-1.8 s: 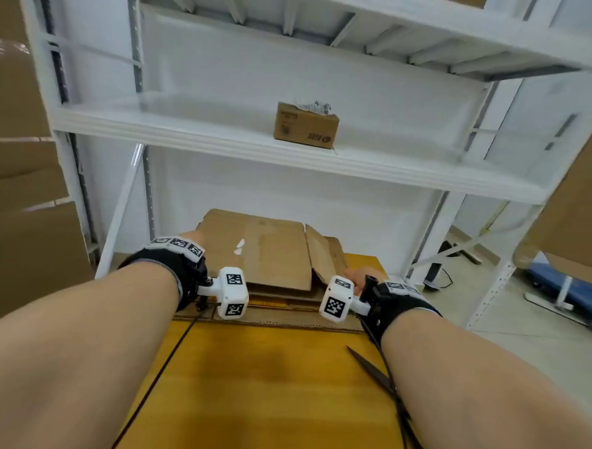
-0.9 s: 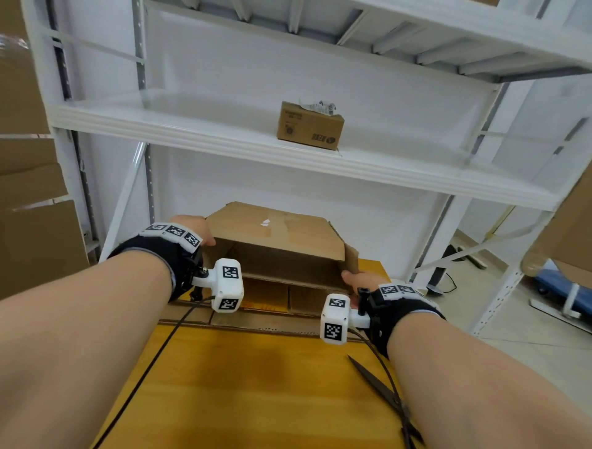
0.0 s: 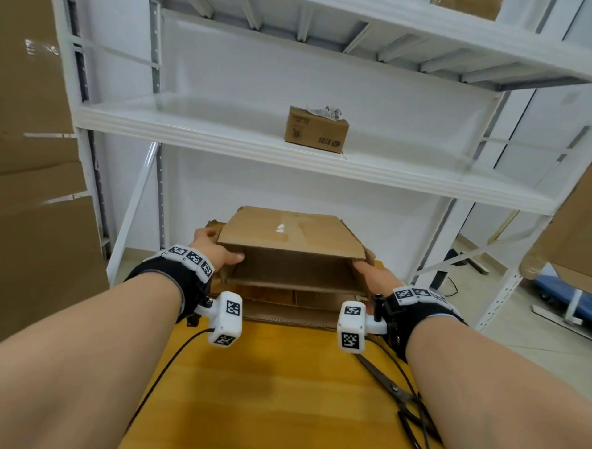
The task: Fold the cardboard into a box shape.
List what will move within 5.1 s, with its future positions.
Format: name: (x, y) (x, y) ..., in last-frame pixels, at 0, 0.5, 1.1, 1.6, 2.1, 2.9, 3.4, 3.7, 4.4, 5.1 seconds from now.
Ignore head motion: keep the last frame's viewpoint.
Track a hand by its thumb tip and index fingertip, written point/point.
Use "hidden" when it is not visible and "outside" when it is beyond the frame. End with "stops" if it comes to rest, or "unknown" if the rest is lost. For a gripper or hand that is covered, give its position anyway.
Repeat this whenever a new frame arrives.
brown cardboard box: (292, 250) (299, 237) (293, 253) (290, 255) (297, 250) (291, 255) (280, 257) (274, 261) (267, 263) (265, 259)
left hand: (247, 262)/(219, 239) (238, 249)/(224, 215) (224, 269)/(207, 244) (232, 228)/(209, 219) (229, 263)/(220, 226) (240, 267)/(239, 252) (226, 274)/(229, 257) (225, 284)/(228, 271) (210, 305)/(209, 288) (199, 302)/(195, 258)
right hand: (349, 261)/(358, 275) (352, 261)/(363, 273) (354, 252)/(382, 238) (336, 241)/(354, 245) (354, 231)/(373, 233) (343, 243)/(364, 233) (336, 272)/(344, 241) (328, 283)/(332, 246) (307, 310)/(321, 255) (319, 305)/(321, 259)

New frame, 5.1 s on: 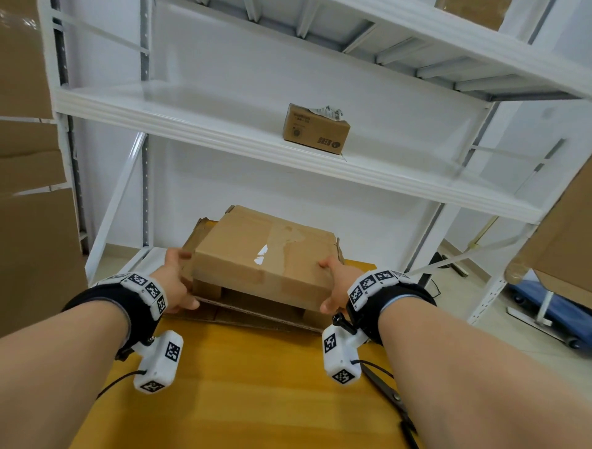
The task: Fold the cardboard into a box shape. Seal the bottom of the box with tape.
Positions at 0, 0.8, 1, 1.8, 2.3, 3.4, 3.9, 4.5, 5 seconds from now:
brown cardboard box: (265, 262) (272, 258) (281, 242) (312, 225) (303, 250) (319, 251) (317, 253) (313, 249) (295, 251)
yellow tape roll: hidden hidden (410, 349) (410, 349) (410, 349) (410, 349) (405, 281) (399, 198) (346, 179)
left hand: (193, 307)/(189, 260) (214, 262)/(203, 243) (222, 210)/(207, 198) (256, 136)/(225, 152) (273, 205)/(243, 176) (331, 218)/(318, 202) (329, 216)/(318, 201) (329, 220)/(322, 201) (310, 209)/(299, 189)
right hand: (320, 311)/(322, 263) (330, 298)/(328, 257) (328, 277)/(331, 244) (374, 170)/(374, 183) (359, 204)/(362, 207) unknown

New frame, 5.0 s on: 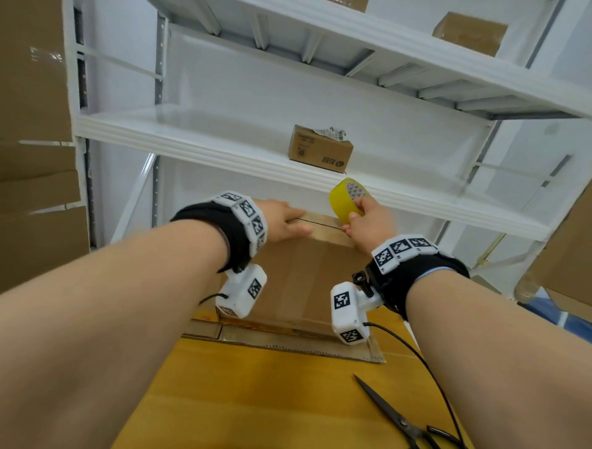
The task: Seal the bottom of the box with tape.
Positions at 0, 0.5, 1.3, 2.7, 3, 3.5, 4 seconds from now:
yellow tape roll: (349, 200) (318, 195) (303, 181) (287, 189) (290, 191) (266, 201) (294, 198)
left hand: (314, 228)/(303, 209) (299, 231)/(285, 208) (284, 198)/(273, 187) (292, 187)/(295, 190) (289, 191)/(292, 192) (279, 221)/(281, 210) (303, 222)/(305, 206)
right hand: (348, 213)/(346, 203) (327, 201)/(323, 194) (300, 208)/(303, 197) (297, 200)/(296, 200) (294, 202)/(294, 203) (279, 208)/(280, 209) (301, 202)/(302, 207)

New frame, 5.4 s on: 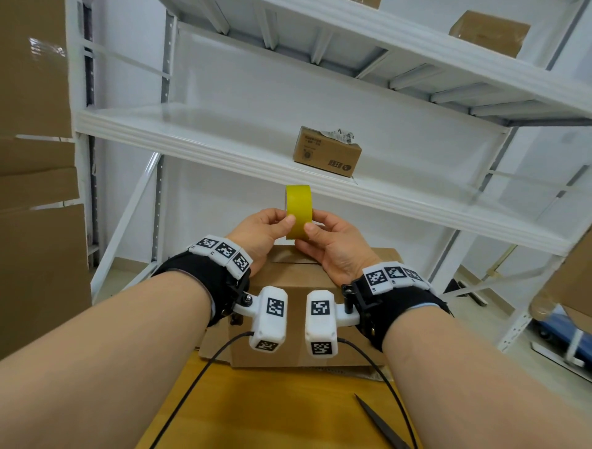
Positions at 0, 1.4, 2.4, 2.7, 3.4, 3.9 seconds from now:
yellow tape roll: (299, 211) (285, 220) stops
left hand: (295, 219)/(298, 220) (292, 226)/(293, 217) (292, 224)/(296, 219) (290, 227)/(295, 222) (285, 216)/(291, 218) (291, 239)/(291, 223)
right hand: (304, 227)/(301, 214) (291, 229)/(296, 230) (286, 239)/(293, 236) (289, 245)/(293, 236) (291, 234)/(294, 234) (292, 231)/(296, 232)

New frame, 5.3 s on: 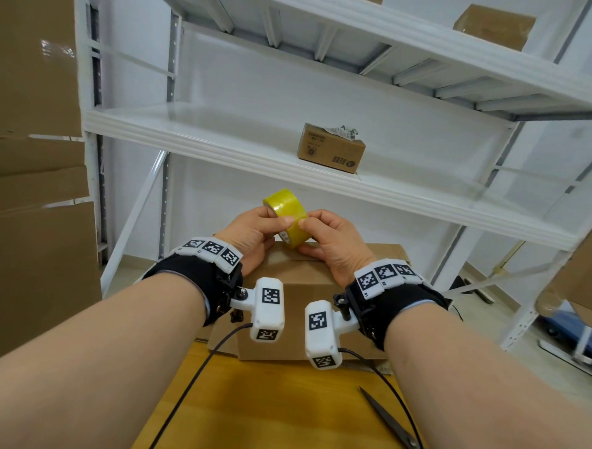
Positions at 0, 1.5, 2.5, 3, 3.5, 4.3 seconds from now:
yellow tape roll: (288, 217) (297, 216) (304, 213) (302, 223) (303, 214) (304, 213)
left hand: (296, 223)/(295, 214) (299, 240)/(294, 228) (297, 225)/(298, 219) (303, 207)/(308, 211) (294, 198)/(300, 212) (304, 219)/(296, 222)
right hand: (297, 224)/(298, 224) (304, 221)/(306, 223) (304, 211)/(313, 216) (301, 224)/(308, 220) (310, 225)/(306, 220) (306, 220)/(306, 219)

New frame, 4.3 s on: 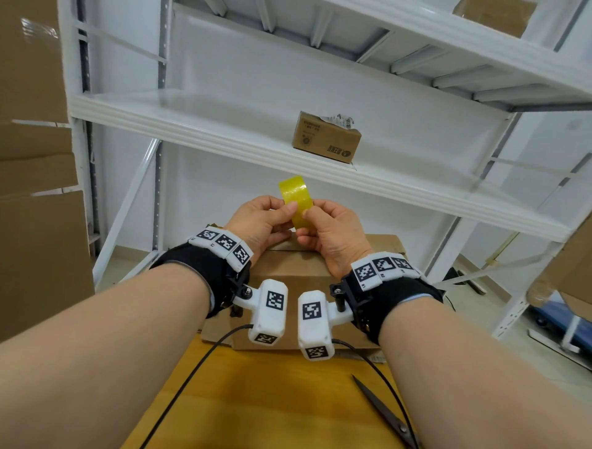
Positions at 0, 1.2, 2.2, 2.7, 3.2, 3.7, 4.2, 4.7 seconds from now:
left hand: (297, 208)/(289, 211) (294, 206)/(285, 210) (292, 204)/(283, 208) (291, 204)/(284, 208) (292, 205)/(284, 209) (289, 203)/(282, 208) (273, 191)/(259, 186) (286, 195)/(288, 192)
right hand: (299, 209)/(299, 208) (302, 208)/(298, 210) (303, 212)/(295, 212) (302, 212)/(293, 213) (300, 212)/(292, 216) (300, 215)/(292, 210) (293, 221)/(291, 212) (295, 222)/(292, 210)

